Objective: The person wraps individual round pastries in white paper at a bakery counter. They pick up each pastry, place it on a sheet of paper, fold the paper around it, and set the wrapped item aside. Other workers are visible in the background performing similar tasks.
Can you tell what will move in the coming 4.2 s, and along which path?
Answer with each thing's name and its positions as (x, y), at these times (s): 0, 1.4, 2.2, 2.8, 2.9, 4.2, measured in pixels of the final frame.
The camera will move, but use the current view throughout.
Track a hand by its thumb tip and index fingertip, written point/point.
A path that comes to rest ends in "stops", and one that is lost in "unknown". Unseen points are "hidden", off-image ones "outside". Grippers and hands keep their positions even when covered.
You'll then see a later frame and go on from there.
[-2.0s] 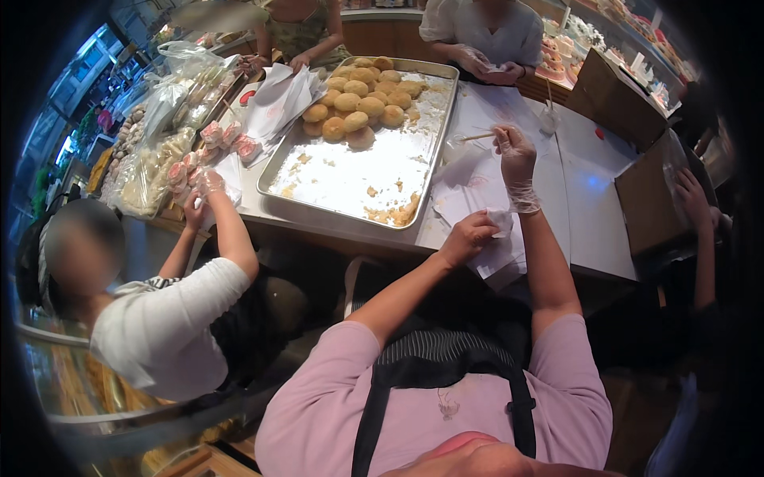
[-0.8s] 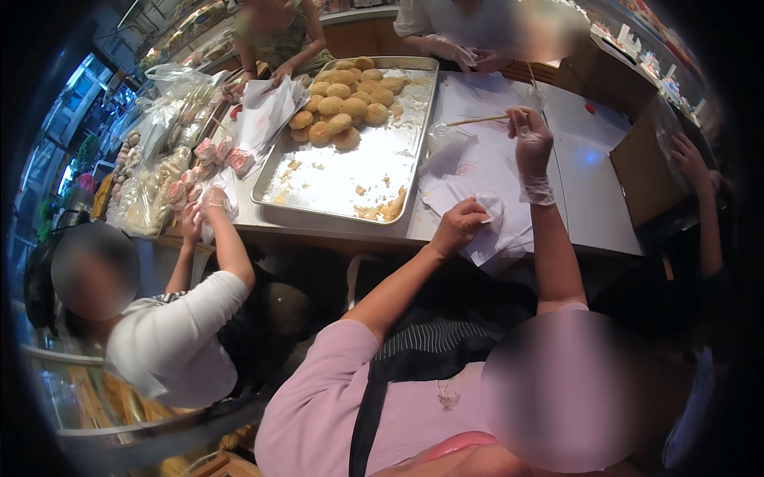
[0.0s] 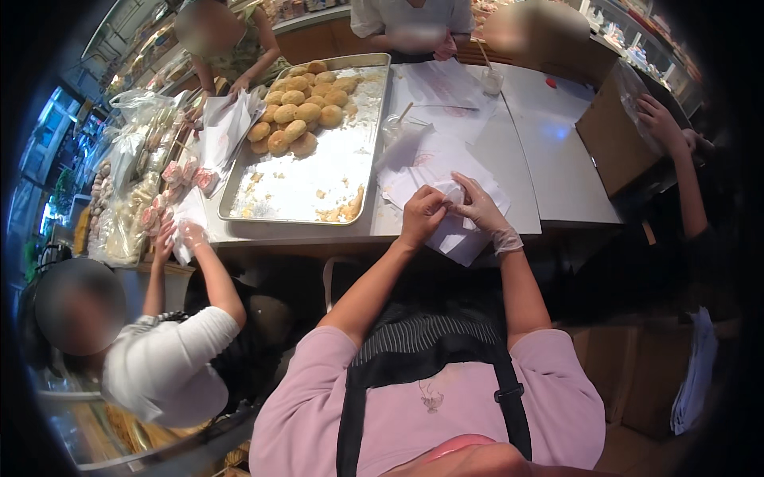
paper-wrapped pastry with red stamp: (450, 194) (539, 159) (540, 169) stops
round golden pastry: (295, 130) (295, 130) (297, 130) (331, 177) (328, 174) (449, 193)
round golden pastry: (303, 144) (303, 144) (300, 146) (329, 204) stops
white paper sheet with red stamp: hidden (457, 200) (453, 229) (468, 217) (466, 214) (452, 216)
left hand: (446, 206)/(446, 201) (443, 188)/(441, 180) (452, 193)/(454, 184) (455, 189)/(457, 181) (453, 189)/(456, 181) (421, 192)/(425, 189)
right hand: (451, 210)/(453, 174) (540, 162)/(542, 145) (315, 141)/(293, 123) (336, 178)/(330, 170) (335, 174)/(330, 169) (450, 179)/(448, 174)

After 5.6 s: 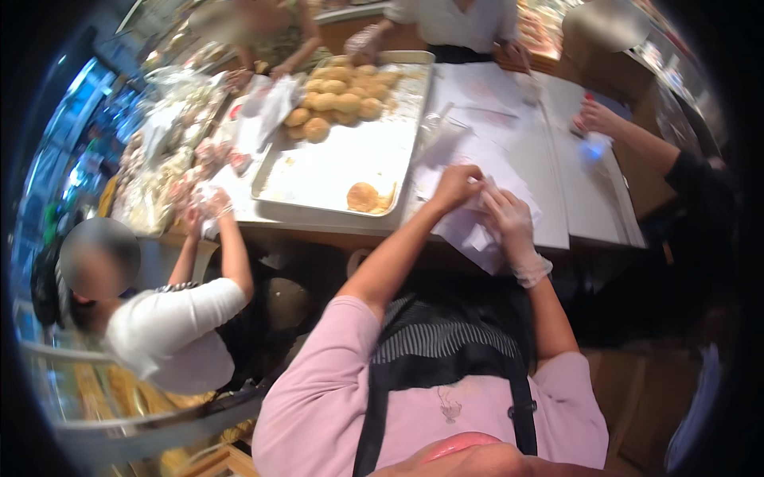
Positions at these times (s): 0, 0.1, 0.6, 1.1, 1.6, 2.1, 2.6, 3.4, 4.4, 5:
round golden pastry: (485, 194) (470, 198) (475, 206) (476, 201) (474, 202) (490, 206) (482, 210) (491, 213) (483, 199) (485, 202)
white paper sheet with red stamp: (481, 205) (468, 210) (473, 211) (470, 207) (469, 207) (485, 215) (479, 216) (488, 221) (479, 205) (480, 205)
left hand: (485, 185)/(481, 179) (484, 185)/(479, 182) (450, 208)/(454, 198) (449, 201)/(439, 179) (467, 170)/(459, 162) (486, 198)/(488, 195) (470, 208)/(468, 190) (478, 218)/(489, 211) (484, 187)/(476, 181) (467, 211)/(463, 202)
right hand: (492, 219)/(488, 193) (487, 221)/(484, 194) (490, 212)/(489, 192) (496, 210)/(490, 196) (486, 217)/(485, 197) (494, 211)/(493, 194) (496, 210)/(487, 197) (490, 207)/(489, 204) (489, 197)/(492, 185) (490, 191)/(491, 189)

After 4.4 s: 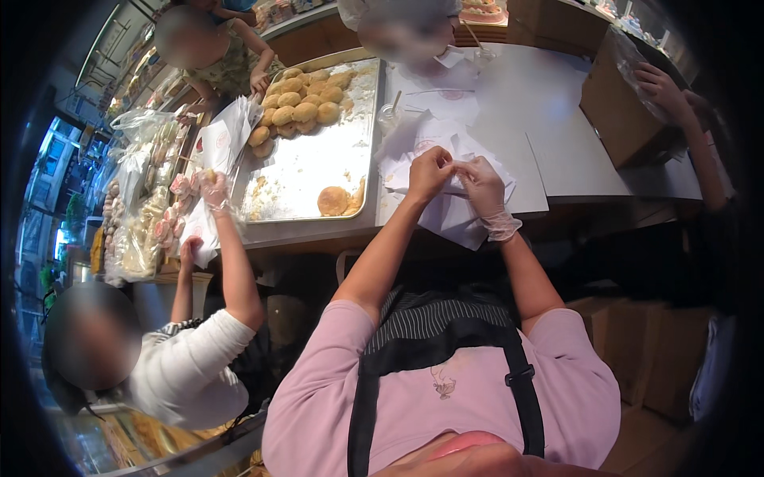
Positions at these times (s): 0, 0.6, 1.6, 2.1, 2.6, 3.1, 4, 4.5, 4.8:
left hand: (454, 166)/(446, 162) (441, 193)/(435, 185) (452, 178)/(445, 168) (448, 171)/(446, 165) (434, 190)/(425, 176) (443, 213)/(441, 198) (459, 212)/(440, 191) (449, 200)/(447, 194) (452, 213)/(438, 201)
right hand: (460, 175)/(460, 163) (460, 169)/(461, 167) (454, 167)/(456, 161) (453, 172)/(464, 169) (459, 194)/(448, 186) stops

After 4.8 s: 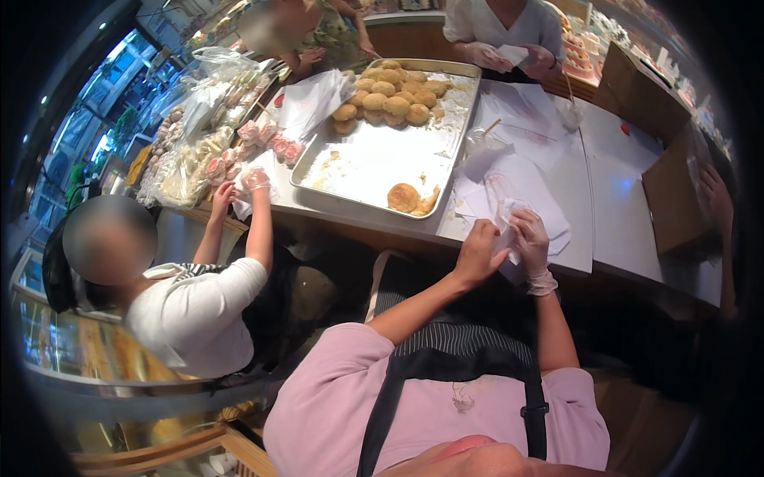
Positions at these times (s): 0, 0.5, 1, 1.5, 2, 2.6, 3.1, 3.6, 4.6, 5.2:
thin wooden stick: (491, 128) (491, 128) (491, 128) (491, 128) (491, 128) (496, 133) (545, 177) (543, 191) (489, 128) (489, 128)
left hand: (506, 245)/(497, 230) (501, 236)/(511, 229) (509, 229)/(509, 206) (507, 218)/(508, 213) (508, 221)/(507, 213) (509, 220)/(507, 215) (505, 221)/(504, 215) (505, 221)/(503, 216) (505, 216)/(503, 212) (506, 212)/(504, 200)
right hand: (513, 226)/(512, 218) (515, 231)/(509, 218) (513, 226)/(511, 217) (516, 223)/(517, 220) (511, 145)/(515, 135) (519, 127)/(516, 126) (596, 181)/(584, 180) (588, 187)/(578, 189) (507, 217)/(522, 193) (506, 228)/(525, 193)

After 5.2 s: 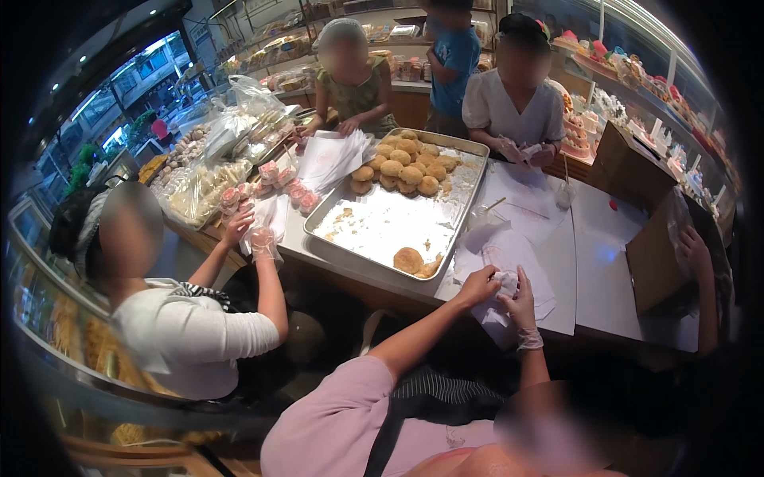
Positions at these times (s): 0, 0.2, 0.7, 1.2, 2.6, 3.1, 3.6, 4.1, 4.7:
round golden pastry: (505, 283) (509, 285) (492, 285) (493, 273) (589, 284) (589, 284) hidden hidden hidden
round golden pastry: (408, 260) (408, 260) (408, 260) (408, 260) (408, 260) (400, 257) (475, 226) (511, 279) (506, 278)
white paper sheet with red stamp: (505, 283) (509, 285) (492, 285) (493, 273) (589, 284) (589, 284) hidden hidden hidden
left hand: (499, 282)/(497, 272) (503, 283)/(504, 274) (495, 270)/(494, 272) (489, 255)/(489, 264) (491, 282)/(495, 275) (501, 287)/(498, 274) (483, 279)/(486, 276) (481, 275)/(485, 272) (495, 306)/(486, 284)
right hand: (498, 297)/(518, 266) (504, 288)/(512, 271) (495, 284)/(498, 270) (495, 272)/(493, 263) (512, 260)/(510, 241) (404, 267)/(392, 248) (466, 231)/(481, 211) (501, 286)/(527, 258) (517, 291)/(531, 271)

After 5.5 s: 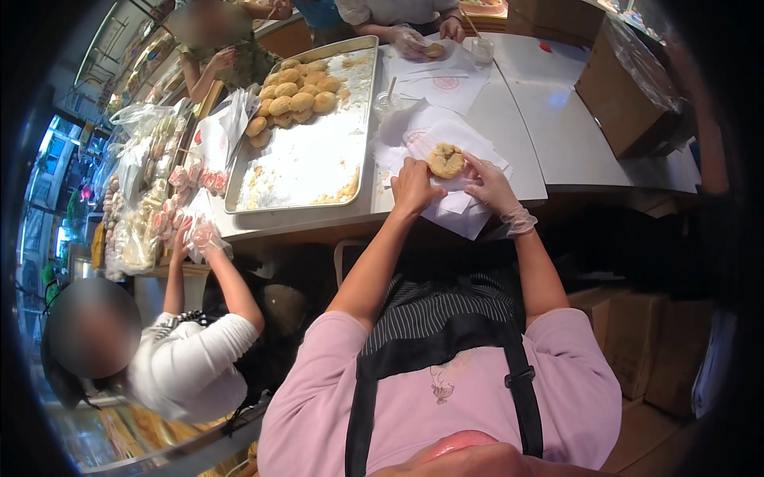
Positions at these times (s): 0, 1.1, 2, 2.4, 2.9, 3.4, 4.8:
white paper sheet with red stamp: (449, 181) (451, 189) (455, 167) (451, 170) (442, 175) (438, 175) (445, 178)
left hand: (443, 195)/(429, 175) (440, 201)/(442, 194) (447, 161)/(440, 154) (446, 155)/(443, 149) (424, 180)/(422, 174) (411, 171)/(393, 155) (432, 175)/(435, 165)
right hand: (469, 187)/(463, 152) (453, 173)/(446, 150) (472, 164)/(466, 149) (458, 185)/(453, 159) (459, 178)/(454, 159) stops

